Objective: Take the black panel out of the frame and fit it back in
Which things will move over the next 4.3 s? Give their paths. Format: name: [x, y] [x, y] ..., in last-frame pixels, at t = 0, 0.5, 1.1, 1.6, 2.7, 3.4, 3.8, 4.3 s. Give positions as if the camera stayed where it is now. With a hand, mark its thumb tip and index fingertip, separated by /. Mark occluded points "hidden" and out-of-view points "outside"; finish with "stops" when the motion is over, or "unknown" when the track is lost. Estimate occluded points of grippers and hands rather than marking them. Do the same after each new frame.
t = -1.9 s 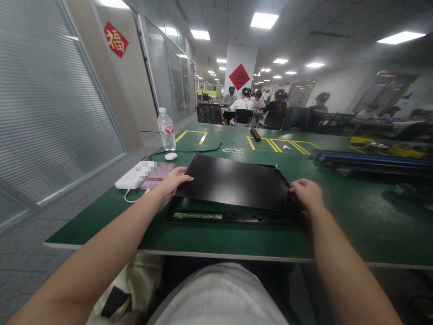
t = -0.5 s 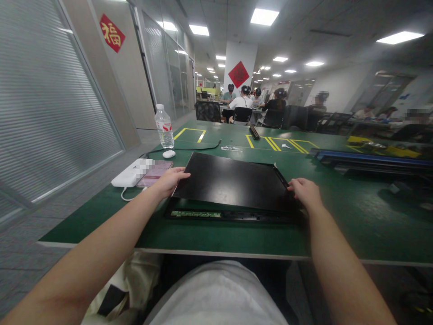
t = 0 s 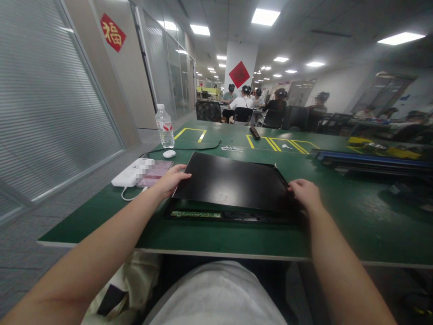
left hand: [193, 177]/[191, 168] [193, 174]/[192, 167] [193, 184]/[190, 179] [191, 184]/[188, 180] [192, 179]/[191, 168] [194, 180]/[192, 171] [192, 183]/[191, 177] [191, 184]/[190, 179]

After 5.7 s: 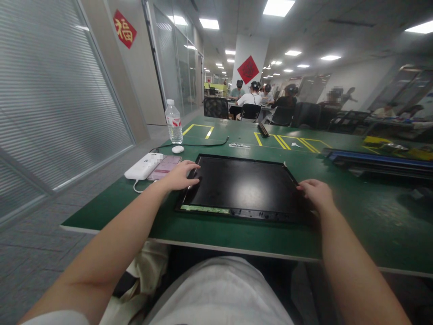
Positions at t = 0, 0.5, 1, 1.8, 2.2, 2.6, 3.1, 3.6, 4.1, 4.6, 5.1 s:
left hand: [200, 181]/[201, 170] [201, 182]/[201, 169] [198, 180]/[199, 167] [189, 179]/[201, 171] [189, 179]/[200, 173] [190, 180]/[200, 175] [187, 181]/[198, 177] [198, 181]/[201, 174] [197, 203]/[209, 181] [196, 202]/[208, 181] [195, 203]/[212, 183]

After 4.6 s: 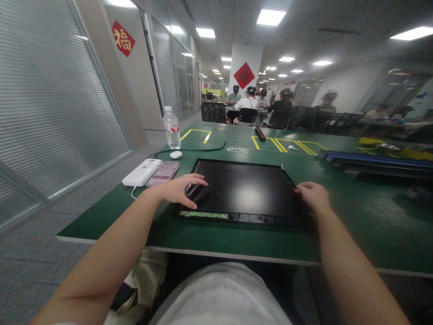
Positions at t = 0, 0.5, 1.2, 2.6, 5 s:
black flat panel: [240, 187] [240, 187] [239, 186] [239, 184] [241, 170]
left hand: [195, 208]/[207, 186] [194, 209]/[210, 188] [198, 206]/[208, 189] [197, 176]/[199, 167] [191, 165]/[193, 153]
right hand: [299, 188]/[297, 189] [299, 188]/[296, 188] [299, 187]/[296, 189] [293, 191]/[291, 188] [298, 178]/[295, 175]

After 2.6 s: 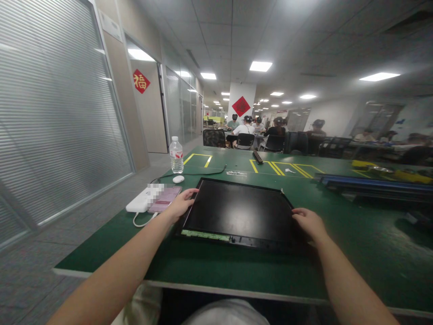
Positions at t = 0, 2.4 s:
black flat panel: [240, 209] [241, 194]
left hand: [199, 201]/[201, 191] [194, 191]/[196, 178]
right hand: [294, 215]/[292, 213] [297, 202]/[294, 199]

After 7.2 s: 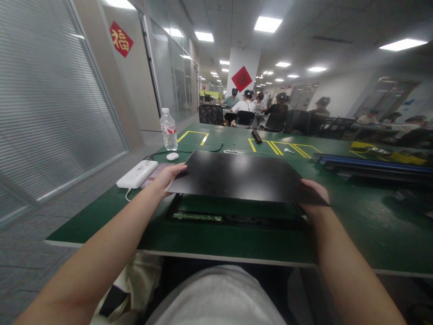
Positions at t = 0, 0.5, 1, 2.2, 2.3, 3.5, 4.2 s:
black flat panel: [242, 175] [229, 173] [229, 174] [232, 182] stops
left hand: [189, 167]/[194, 164] [181, 167]/[186, 154] [185, 170]/[185, 161] [190, 176]/[186, 167] [190, 176]/[186, 168] [194, 179]/[190, 171] [195, 180]/[190, 172]
right hand: [299, 182]/[297, 178] [290, 186]/[284, 181] [294, 186]/[296, 178] [295, 187]/[296, 182] [295, 186]/[297, 182] [295, 188]/[295, 184] [295, 190]/[292, 187]

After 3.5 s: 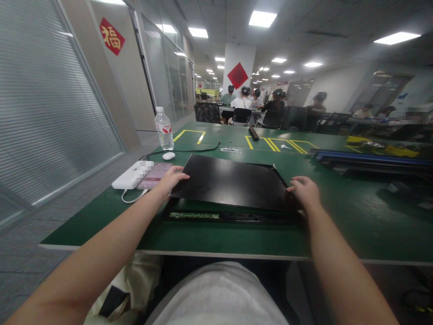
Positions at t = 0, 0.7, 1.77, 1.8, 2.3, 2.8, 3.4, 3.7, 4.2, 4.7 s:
left hand: [191, 177]/[186, 170] [192, 178]/[186, 171] [193, 178]/[187, 170] [193, 178]/[187, 170] [192, 178]/[186, 173] [189, 180]/[186, 178] [183, 182]/[188, 183] [181, 184]/[188, 184] stops

